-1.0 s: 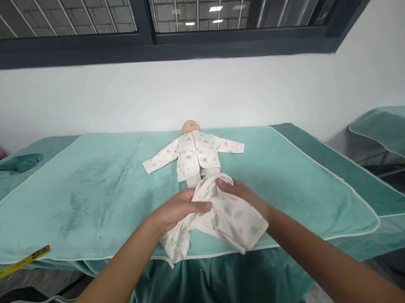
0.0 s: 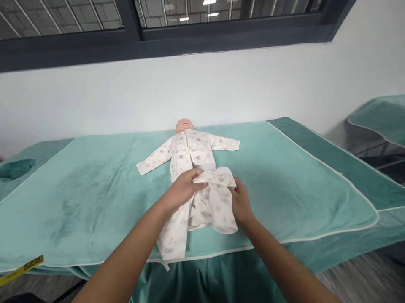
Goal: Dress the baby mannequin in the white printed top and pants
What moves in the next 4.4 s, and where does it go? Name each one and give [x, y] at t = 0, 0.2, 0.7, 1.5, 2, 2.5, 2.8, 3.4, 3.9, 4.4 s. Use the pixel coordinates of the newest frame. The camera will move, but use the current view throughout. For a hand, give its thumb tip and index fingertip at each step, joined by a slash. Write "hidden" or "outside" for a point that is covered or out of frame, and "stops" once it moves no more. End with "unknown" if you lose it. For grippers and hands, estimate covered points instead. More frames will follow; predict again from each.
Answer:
white printed baby pants: [199, 206] [199, 200] [197, 197] [189, 205] [192, 202] [195, 198] [199, 195] [200, 211] [202, 224] [202, 214]
left hand: [209, 184]/[210, 183] [204, 172]/[205, 171] [200, 170]/[197, 168] [193, 163]/[192, 168] [191, 165]/[193, 162] [188, 171]/[191, 168] [195, 179]/[197, 175] [190, 199]/[187, 189] [184, 230]/[185, 224] [181, 209]/[181, 205]
right hand: [223, 184]/[223, 186] [220, 172]/[219, 176] [215, 166]/[217, 170] [190, 182]/[192, 177] [191, 189]/[188, 182] [190, 189]/[185, 182] [194, 171]/[189, 167] [190, 194]/[192, 190] [193, 206]/[195, 197] [192, 196]/[195, 193]

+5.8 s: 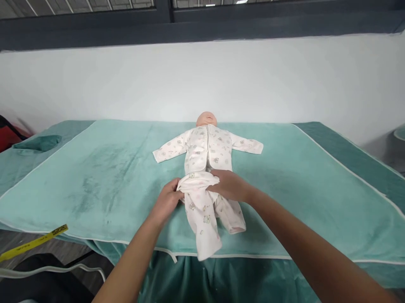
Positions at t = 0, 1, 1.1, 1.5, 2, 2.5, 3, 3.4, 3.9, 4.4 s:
white printed baby pants: [208, 209] [206, 195] [205, 196] [209, 194] [209, 194] [209, 194] [209, 203] [209, 206] [208, 201] [209, 189]
left hand: [185, 196]/[185, 193] [182, 167]/[184, 169] [182, 167]/[183, 164] [186, 161]/[193, 154] [165, 147]/[169, 151] [185, 165]/[184, 163] [192, 170]/[185, 181] [192, 187]/[190, 187] [191, 175]/[185, 180] [194, 149]/[190, 153]
right hand: [207, 188]/[212, 186] [207, 172]/[208, 171] [208, 173]/[207, 171] [213, 159]/[217, 155] [226, 145]/[225, 149] [238, 168]/[236, 166] [223, 189]/[224, 186] [214, 183]/[224, 192] [226, 183]/[234, 186] [224, 152]/[223, 155]

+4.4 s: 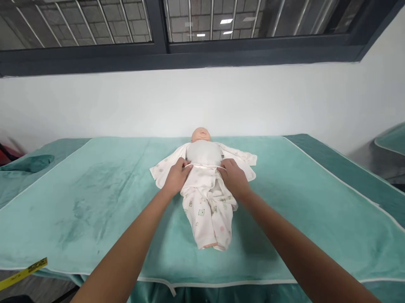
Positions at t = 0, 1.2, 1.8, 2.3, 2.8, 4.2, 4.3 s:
left hand: [192, 166]/[187, 170] [189, 177]/[191, 171] [188, 171]/[188, 169] [185, 165]/[183, 166] [188, 169]/[186, 165] [192, 165]/[194, 162] [192, 165]/[194, 162]
right hand: [221, 168]/[221, 170] [222, 164]/[223, 166] [221, 167]/[225, 166] [219, 163]/[223, 161] [221, 174]/[218, 176] [217, 163]/[226, 162] [217, 161]/[226, 161]

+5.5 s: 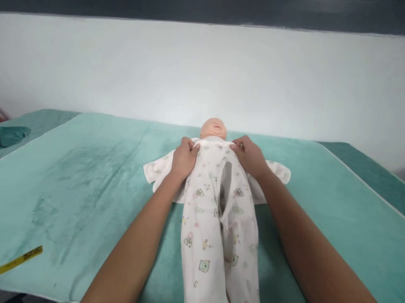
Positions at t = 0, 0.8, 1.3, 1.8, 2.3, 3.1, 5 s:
baby mannequin: [216, 183] [216, 183] [216, 183] [219, 177] [219, 175] [218, 176] [215, 178]
left hand: [198, 147]/[194, 149] [192, 146]/[195, 145] [191, 167]/[195, 164] [201, 177]/[203, 165] [197, 163]/[202, 160] [200, 166]/[198, 157] [192, 162]/[192, 160]
right hand: [232, 147]/[237, 151] [232, 146]/[233, 151] [239, 171]/[234, 167] [238, 173]/[232, 163] [237, 159]/[227, 156] [234, 164]/[233, 165] [228, 170]/[222, 163]

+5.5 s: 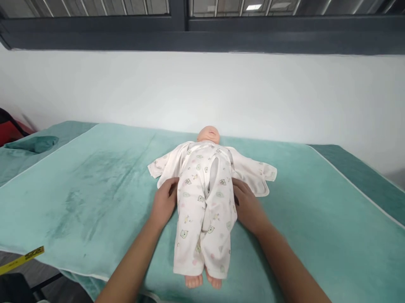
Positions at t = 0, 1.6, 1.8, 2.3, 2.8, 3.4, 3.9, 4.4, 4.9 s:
white printed baby pants: [206, 210] [211, 204] [211, 205] [207, 232] stops
white printed baby top: [210, 164] [210, 164] [210, 164] [210, 164] [208, 169] [202, 167] [206, 173] stops
left hand: [180, 187]/[184, 180] [193, 195]/[196, 195] [192, 199]/[193, 201] [180, 207]/[185, 217] [169, 182]/[168, 174] [163, 184]/[163, 175] [189, 176]/[205, 172] [177, 205]/[178, 193] [172, 210]/[172, 216]
right hand: [231, 196]/[222, 184] [218, 201]/[215, 190] [219, 200]/[212, 188] [236, 219]/[226, 227] [255, 191]/[260, 192] [210, 201]/[204, 194] [235, 203]/[231, 193] [233, 217]/[233, 215] [233, 215]/[236, 224]

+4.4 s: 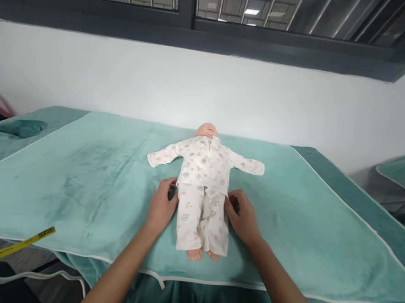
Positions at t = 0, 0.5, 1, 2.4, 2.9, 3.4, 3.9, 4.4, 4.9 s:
left hand: [177, 191]/[177, 180] [172, 195]/[172, 200] [170, 199]/[173, 200] [210, 136]/[210, 137] [209, 135]/[206, 137] [210, 141]/[207, 135] [204, 141]/[207, 137] [201, 142]/[204, 142] [206, 145]/[206, 148]
right hand: [226, 201]/[226, 200] [225, 200]/[228, 207] [225, 202]/[230, 211] [213, 137]/[210, 138] [210, 141]/[207, 138] [208, 147]/[207, 140] [211, 140]/[211, 137] [213, 142]/[213, 148] [209, 151]/[213, 155]

